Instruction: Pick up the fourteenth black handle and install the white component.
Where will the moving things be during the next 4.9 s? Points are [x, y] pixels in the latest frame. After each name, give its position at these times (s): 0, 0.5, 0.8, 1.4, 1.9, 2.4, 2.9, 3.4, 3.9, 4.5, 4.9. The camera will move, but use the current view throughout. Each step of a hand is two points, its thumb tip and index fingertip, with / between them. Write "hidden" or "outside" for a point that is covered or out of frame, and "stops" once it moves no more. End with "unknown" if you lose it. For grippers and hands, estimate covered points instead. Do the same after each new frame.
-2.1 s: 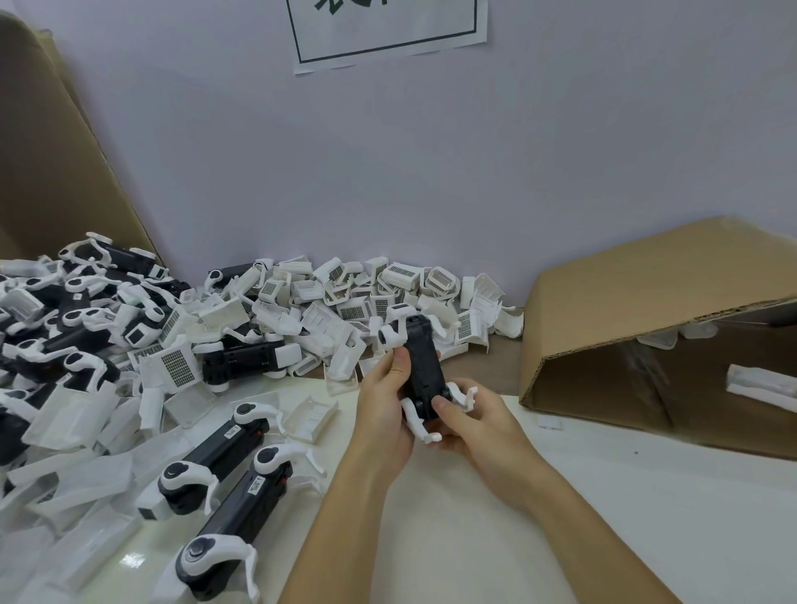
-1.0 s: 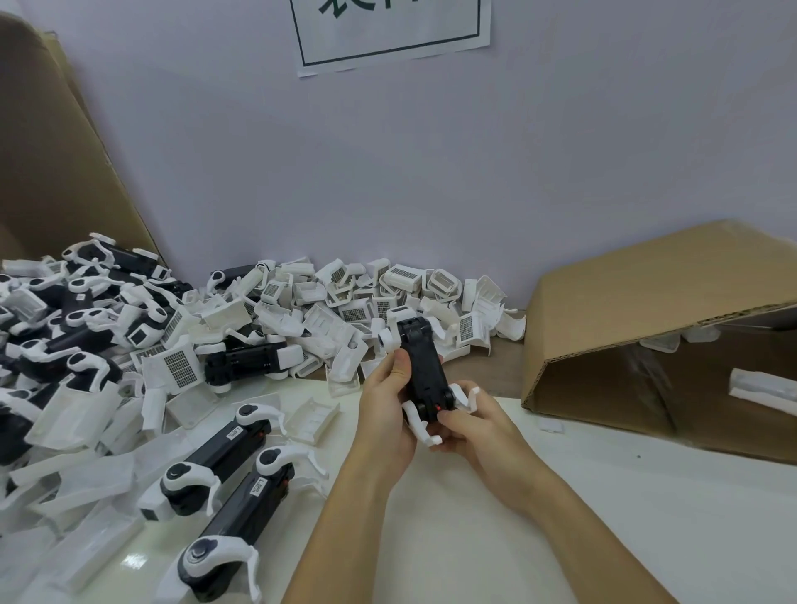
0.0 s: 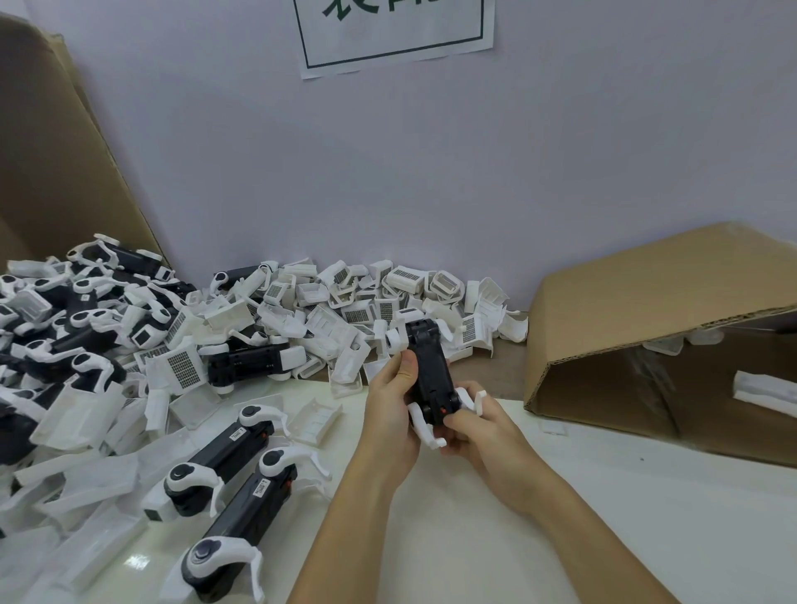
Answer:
black handle with white legs: [431, 371] [403, 375] [399, 355] [445, 355] [467, 363] [345, 328] [340, 324] [416, 359] [436, 368] [464, 373] [469, 368]
white grille cover: hidden hidden hidden hidden hidden hidden [375, 378] [496, 401] [500, 380] [476, 378] [475, 383]
left hand: [415, 350]/[439, 355] [420, 352]/[422, 363] [428, 338]/[393, 350] [450, 357]/[430, 344] [448, 352]/[457, 374] [344, 321]/[358, 324] [316, 306]/[345, 310] [399, 336]/[419, 344] [425, 358]/[443, 354] [445, 362]/[470, 356] [454, 361]/[477, 356]
right hand: [441, 420]/[429, 402] [453, 395]/[439, 374] [421, 405]/[426, 371] [462, 380]/[453, 360] [455, 380]/[457, 362] [409, 418]/[392, 397] [362, 412]/[358, 417] [500, 391]/[481, 380] [484, 373]/[494, 360] [458, 374]/[487, 341] [450, 378]/[481, 349]

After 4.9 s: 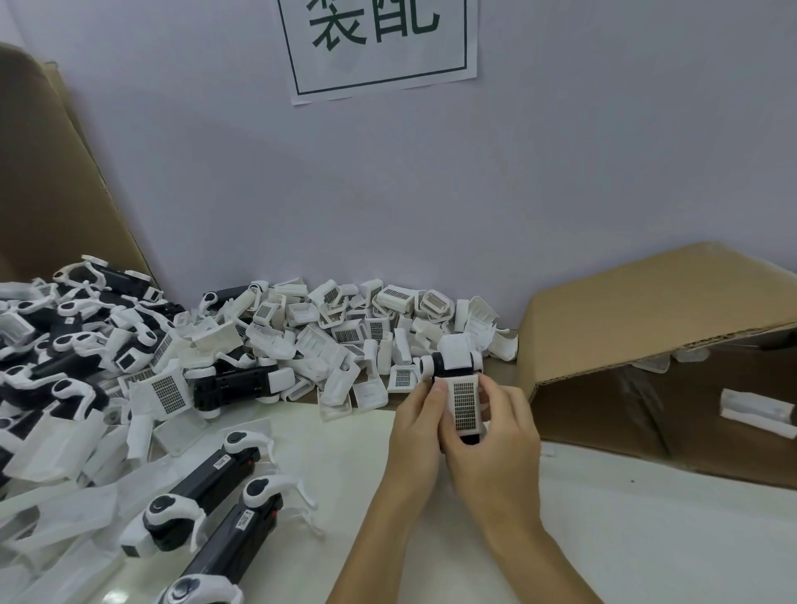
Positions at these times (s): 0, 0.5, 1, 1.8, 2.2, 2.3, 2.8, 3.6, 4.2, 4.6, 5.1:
black handle with white legs: [457, 390] [445, 396] [462, 410] [462, 401] [455, 396] [455, 396] [456, 387] [457, 403] [450, 401] [441, 396] [448, 392]
white grille cover: [463, 405] [447, 403] [459, 414] [462, 401] [455, 392] [455, 392] [456, 374] [467, 384] [450, 387] [438, 390] [457, 377]
left hand: [442, 383]/[466, 377] [439, 382]/[460, 384] [449, 375]/[478, 397] [449, 378]/[474, 400] [456, 396]/[472, 388] [455, 395]/[473, 389] [442, 394]/[473, 384] [408, 365]/[423, 359] [405, 358]/[416, 344] [398, 358]/[415, 366] [417, 383]/[430, 377]
right hand: [438, 401]/[470, 371] [434, 407]/[453, 378] [463, 385]/[438, 386] [468, 384]/[446, 389] [468, 385]/[446, 377] [469, 384]/[448, 375] [444, 403]/[464, 367] [479, 395]/[457, 401] [484, 388]/[434, 410] [444, 441]/[452, 384] [461, 394]/[443, 411]

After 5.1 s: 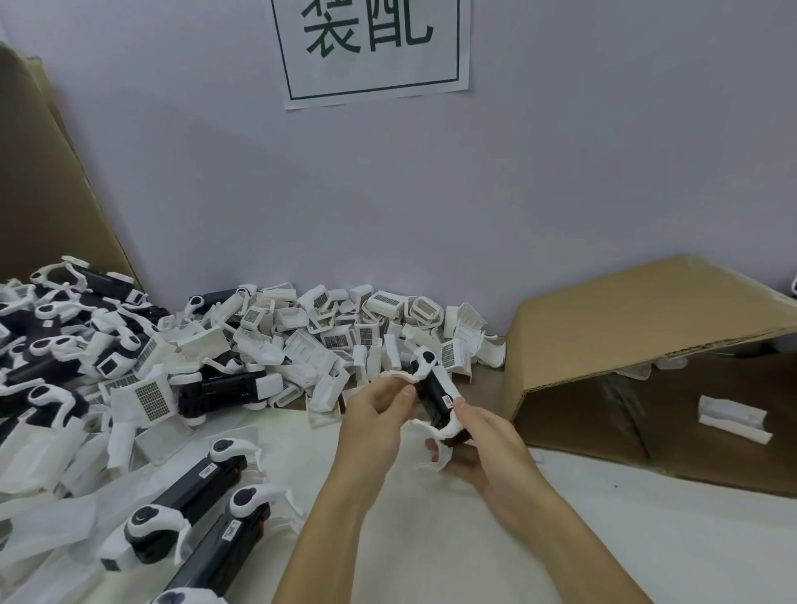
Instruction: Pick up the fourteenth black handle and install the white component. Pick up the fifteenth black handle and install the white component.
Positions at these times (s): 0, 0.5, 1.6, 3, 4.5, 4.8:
black handle with white legs: [438, 399] [475, 350] hidden hidden hidden hidden
white grille cover: [447, 384] [487, 343] hidden hidden hidden hidden
black handle with white legs: [183, 499] [183, 499] [183, 499] [181, 498] [417, 409] [418, 410]
left hand: [408, 390]/[420, 384] [341, 409]/[351, 393] [399, 427]/[411, 418] [193, 508]/[204, 479] [410, 401]/[422, 399] [413, 403]/[426, 402]
right hand: [451, 401]/[433, 418] [473, 356]/[458, 352] [449, 440]/[440, 453] [469, 443]/[443, 434] [400, 456]/[422, 413] [404, 456]/[427, 425]

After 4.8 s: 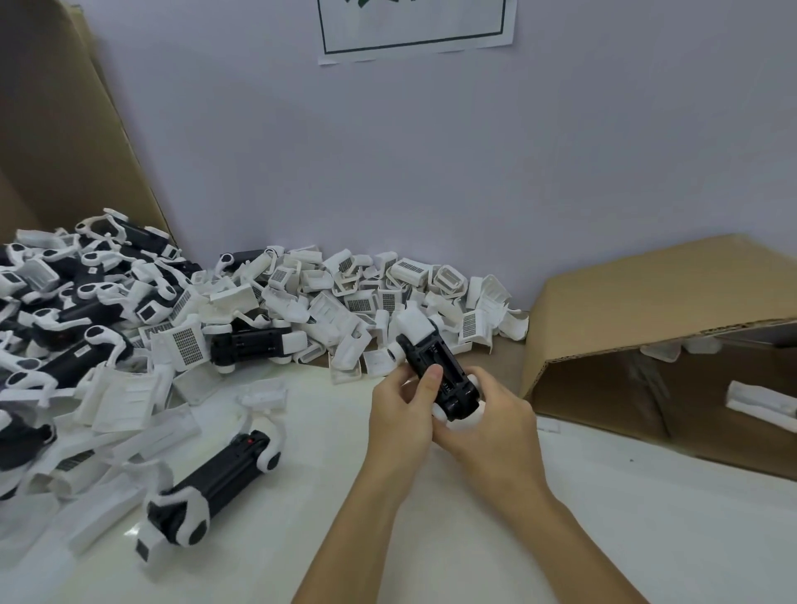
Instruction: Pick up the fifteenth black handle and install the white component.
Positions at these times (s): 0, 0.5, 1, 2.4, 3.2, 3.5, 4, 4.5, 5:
black handle with white legs: [438, 370] [456, 380] [457, 373] [418, 373] [441, 374] [394, 374] [426, 366] stops
left hand: [433, 364]/[446, 364] [436, 400]/[455, 391] [430, 393]/[449, 380] [405, 367]/[422, 359] [440, 389]/[453, 358] [377, 360]/[394, 354] [411, 358]/[428, 354] [413, 358]/[428, 353] [418, 362]/[430, 352]
right hand: [421, 413]/[446, 386] [445, 395]/[474, 345] [442, 389]/[465, 351] [414, 421]/[441, 365] [446, 389]/[471, 343] [471, 401]/[454, 370] [440, 394]/[432, 397] [449, 406]/[432, 403] [449, 402]/[439, 408]

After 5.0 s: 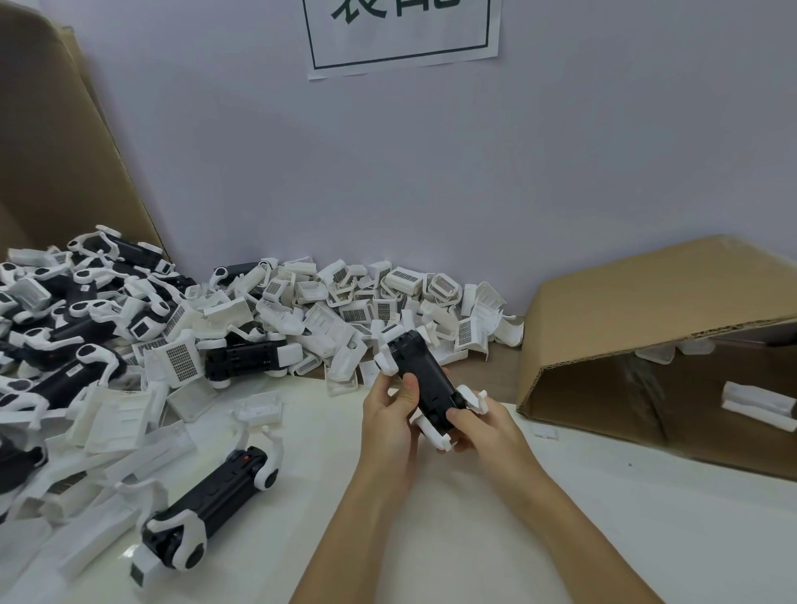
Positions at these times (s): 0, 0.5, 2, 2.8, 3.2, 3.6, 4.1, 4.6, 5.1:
black handle with white legs: [426, 380] [424, 379] [459, 355] [355, 378] [362, 378] [370, 377] [414, 377] [436, 381] [442, 383]
white grille cover: [408, 358] [408, 358] [408, 358] [408, 358] [402, 357] [444, 356] [455, 389] [479, 378] [455, 386]
left hand: [413, 372]/[426, 361] [410, 371]/[423, 362] [400, 369]/[420, 369] [345, 373]/[367, 367] [350, 374]/[374, 371] [358, 373]/[381, 369] [405, 374]/[422, 365] [435, 383]/[442, 362] [434, 369]/[457, 363]
right hand: [445, 412]/[436, 418] [445, 413]/[431, 412] [458, 393]/[471, 378] [441, 403]/[432, 382] [396, 365]/[395, 354] [461, 352]/[449, 341] [453, 389]/[450, 385] [469, 389]/[475, 362] [435, 386]/[462, 355]

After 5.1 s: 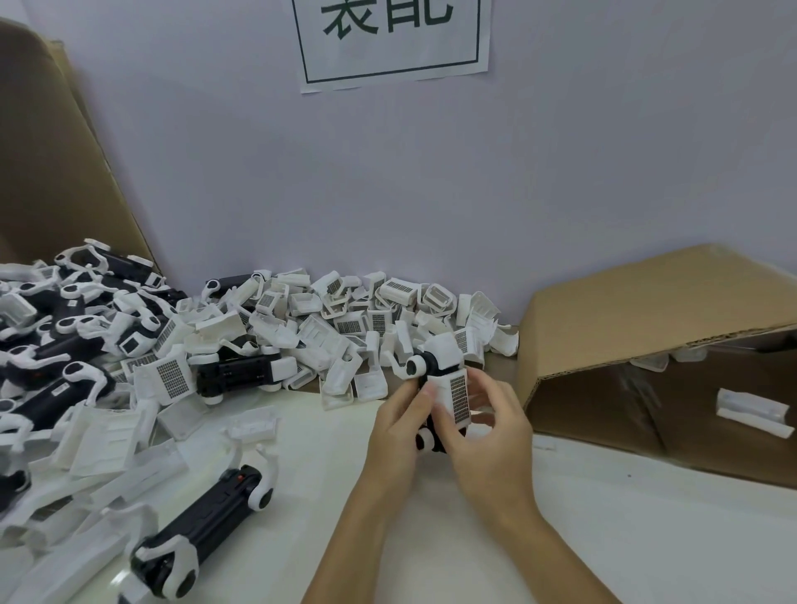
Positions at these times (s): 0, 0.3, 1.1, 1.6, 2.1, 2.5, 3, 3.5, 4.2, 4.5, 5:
black handle with white legs: [440, 396] [434, 397] [442, 416] [445, 415] [445, 410] [446, 410] [443, 400] [446, 399] [446, 402] [419, 386] [451, 377]
white grille cover: [452, 399] [443, 402] [443, 414] [445, 413] [446, 406] [446, 407] [441, 397] [444, 394] [446, 402] [420, 385] [459, 369]
left hand: [431, 381]/[454, 375] [435, 382]/[449, 377] [430, 379]/[456, 396] [428, 377]/[460, 397] [433, 376]/[465, 382] [437, 385]/[460, 385] [434, 392]/[451, 393] [442, 406]/[450, 383] [436, 386]/[445, 386] [419, 377]/[419, 387] [381, 370]/[382, 389]
right hand: [433, 399]/[459, 367] [423, 403]/[453, 375] [450, 392]/[423, 393] [455, 372]/[424, 399] [450, 377]/[421, 386] [449, 381]/[424, 388] [450, 390]/[427, 394] [453, 399]/[433, 386] [453, 389]/[430, 396] [409, 423]/[440, 384] [467, 389]/[465, 376]

